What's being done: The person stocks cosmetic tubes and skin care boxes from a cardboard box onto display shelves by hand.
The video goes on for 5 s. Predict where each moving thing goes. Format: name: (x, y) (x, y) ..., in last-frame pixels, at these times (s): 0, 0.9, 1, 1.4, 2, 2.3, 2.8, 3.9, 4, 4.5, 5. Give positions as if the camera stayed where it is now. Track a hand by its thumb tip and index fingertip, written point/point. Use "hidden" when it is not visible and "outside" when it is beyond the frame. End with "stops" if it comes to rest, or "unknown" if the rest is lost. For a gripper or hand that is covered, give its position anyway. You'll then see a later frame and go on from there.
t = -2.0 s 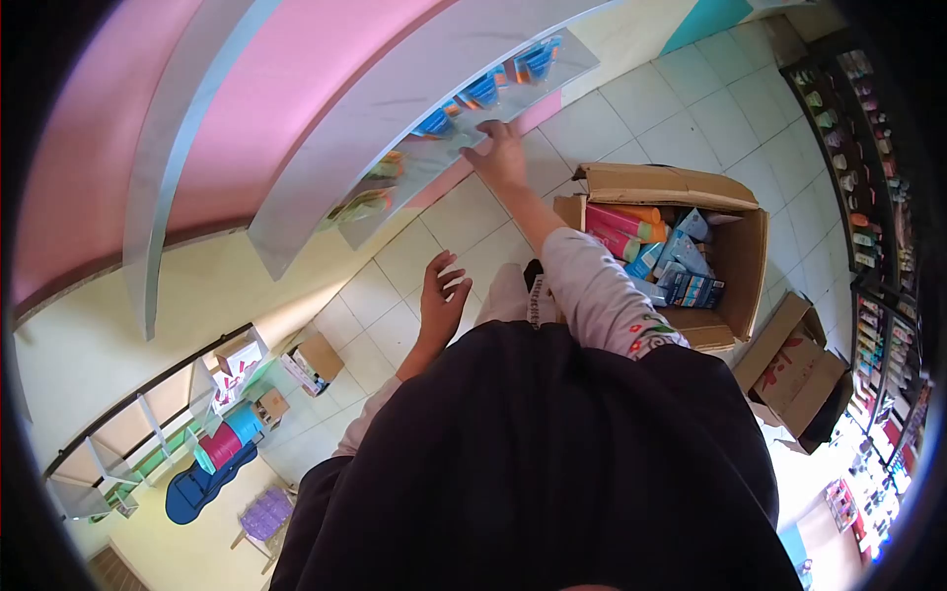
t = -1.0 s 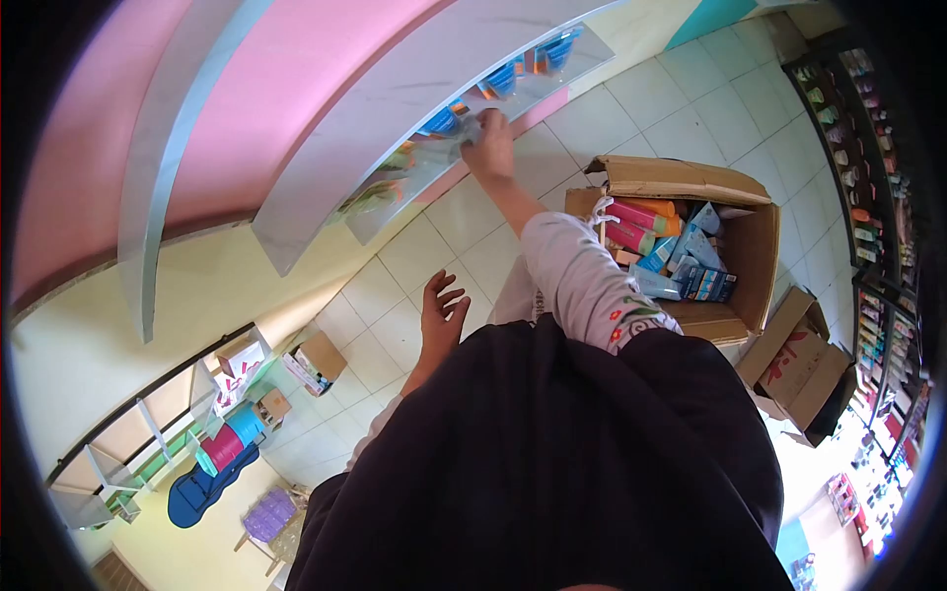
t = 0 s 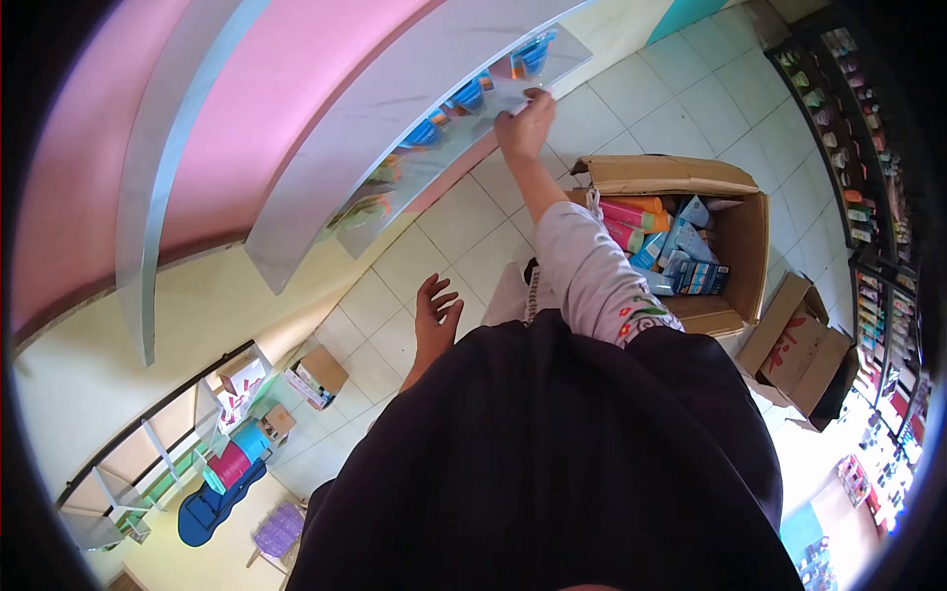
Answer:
blue and orange tube stack: (700, 276) (700, 276) (700, 276) (700, 276) (704, 259) (599, 242) (599, 220) (564, 31) stops
right hand: (501, 108)/(528, 89) (504, 75)/(535, 58) (525, 79)/(557, 64) (702, 224)/(704, 215) (707, 267)/(715, 259) (614, 289)/(622, 274) (600, 270)/(617, 231) (567, 51)/(594, 44) (600, 60)/(614, 61) (704, 255)/(710, 233) (699, 270)/(702, 251)

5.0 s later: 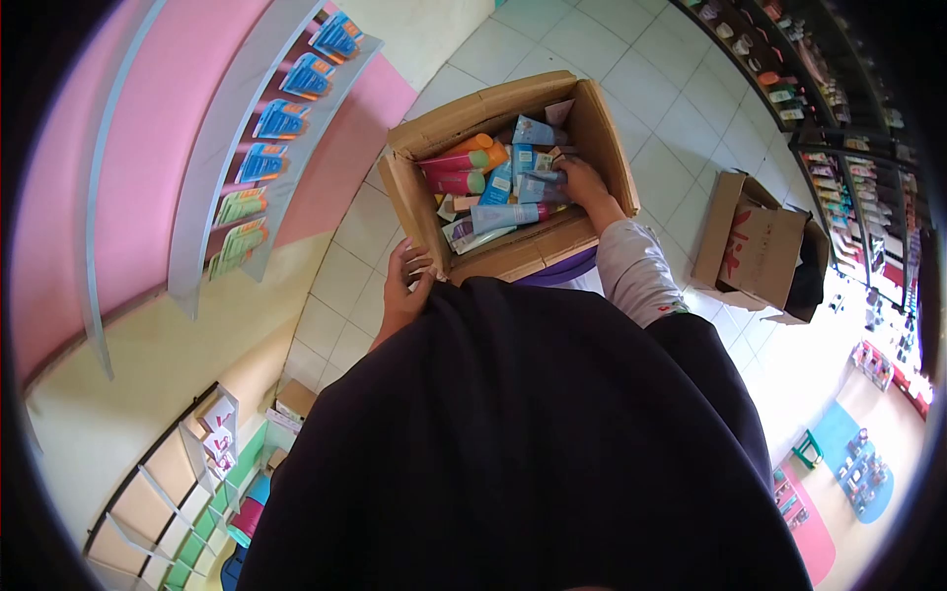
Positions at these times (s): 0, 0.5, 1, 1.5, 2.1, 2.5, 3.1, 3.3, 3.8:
light blue tube with pink cap: (542, 165) (471, 193) (392, 227) (345, 263) (106, 465) hidden hidden hidden hidden
light blue tube with pink cap: (542, 191) (542, 191) (536, 187) (546, 175) (482, 136) (320, 207) (354, 270) (313, 271) hidden
left hand: (432, 271)/(410, 237) (484, 240)/(454, 197) (405, 239)/(412, 235) (361, 278)/(366, 265) (143, 479)/(112, 457) unknown
right hand: (560, 185)/(557, 165) (467, 198)/(476, 186) (559, 187)/(550, 173) (551, 185)/(560, 161) (478, 147)/(475, 127) (339, 223)/(334, 206) (373, 292)/(365, 268) (334, 295)/(324, 270) unknown

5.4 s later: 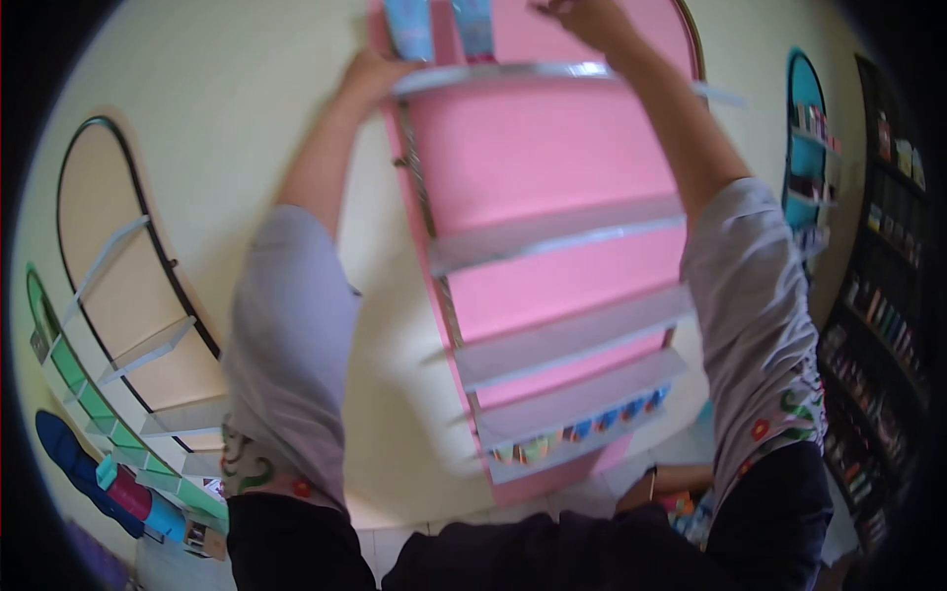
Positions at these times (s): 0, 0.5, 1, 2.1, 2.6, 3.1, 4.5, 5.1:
light blue tube with pink cap: (710, 502) (710, 502) (710, 502) (722, 492) (649, 527) (631, 529) (443, 445) (474, 441)
light blue tube with pink cap: (674, 545) (674, 545) (674, 545) (674, 545) (672, 542) (670, 540) (732, 42) (706, 48)
left hand: (421, 64)/(404, 69) (658, 376)/(648, 337) (656, 483)/(654, 455) (672, 527)/(668, 498) (661, 539)/(647, 526) (642, 532)/(632, 532) (457, 468)/(453, 450) (489, 465)/(480, 445)
right hand: (538, 3)/outside (803, 409)/(791, 419) (704, 536)/(707, 528) (713, 495)/(721, 487) (681, 523)/(680, 519) (683, 542)/(683, 531) (716, 61)/(734, 59) (696, 77)/(715, 76)

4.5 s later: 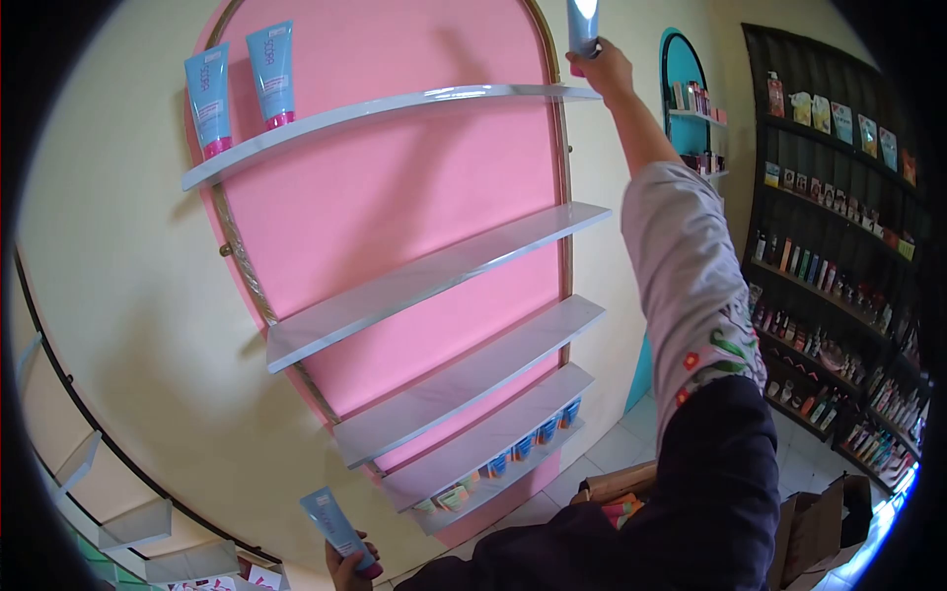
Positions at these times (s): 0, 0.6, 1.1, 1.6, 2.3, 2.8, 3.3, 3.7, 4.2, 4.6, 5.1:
light blue tube with pink cap: (339, 530) (363, 524) (365, 366) (541, 55) (530, 40) (529, 46) hidden hidden hidden hidden hidden
light blue tube with pink cap: (583, 30) (555, 44) (569, 45) stops
left hand: (357, 551)/(352, 532) (383, 546)/(373, 525) (405, 407)/(367, 367) (493, 399)/(388, 318) (420, 459)/(326, 407) (421, 461)/(336, 413) (482, 519)/(483, 498) (539, 530)/(541, 516) (596, 534)/(594, 527) (604, 535)/(600, 528) (656, 512)/(642, 494)
right hand: (564, 55)/(588, 49) (547, 79)/(571, 73) (476, 391)/(452, 323) (522, 133)/(546, 94) (521, 79)/(543, 70) (523, 71)/(545, 67) (702, 301)/(702, 332) (702, 475)/(700, 473) (687, 484)/(686, 470) (683, 477)/(680, 478) (674, 465)/(670, 463)

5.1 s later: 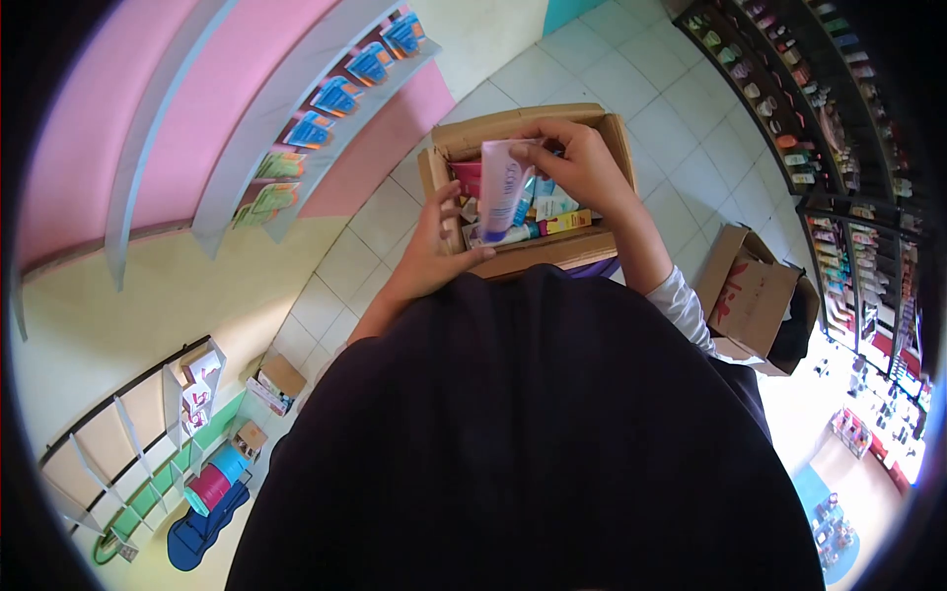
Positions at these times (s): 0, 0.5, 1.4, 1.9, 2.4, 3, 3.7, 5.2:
pale pink tube with purple cap: (503, 188) (289, 136) hidden hidden hidden hidden hidden hidden
yellow and magenta skin care box: (565, 223) (565, 223) (565, 223) (565, 223) (565, 223) (565, 223) (565, 223) (590, 160)
left hand: (483, 236)/(462, 192) (328, 225)/(277, 177) (184, 365)/(156, 358) (193, 346)/(164, 337) (266, 301)/(269, 296) (421, 265)/(422, 262) (458, 267)/(457, 253) (488, 208)/(487, 203)
right hand: (520, 150)/(515, 143) (279, 229)/(289, 161) unknown

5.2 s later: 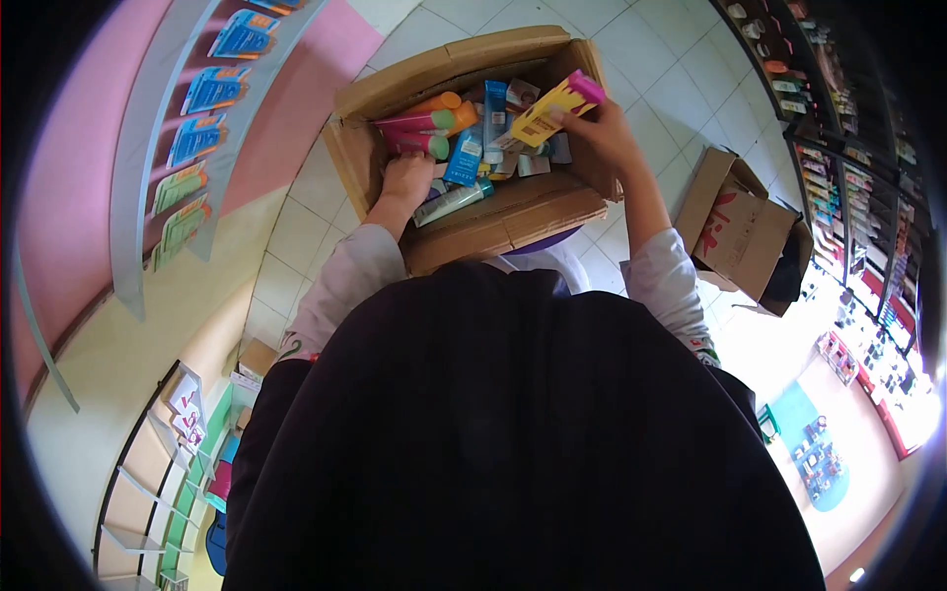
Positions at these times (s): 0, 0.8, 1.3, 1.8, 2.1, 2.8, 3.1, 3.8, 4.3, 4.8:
yellow and magenta skin care box: (553, 111) (464, 176) (217, 281) (97, 490) hidden hidden hidden hidden hidden hidden
peach and yellow skin care box: hidden (285, 276) (203, 337) (85, 457) hidden hidden hidden hidden hidden hidden
left hand: (425, 172)/(424, 166) (225, 256)/(246, 233) (164, 361)/(168, 343) (119, 494)/(93, 454) unknown
right hand: (557, 115)/(561, 100) (473, 153)/(437, 170) (202, 315)/(202, 267) (131, 523)/(78, 475) unknown

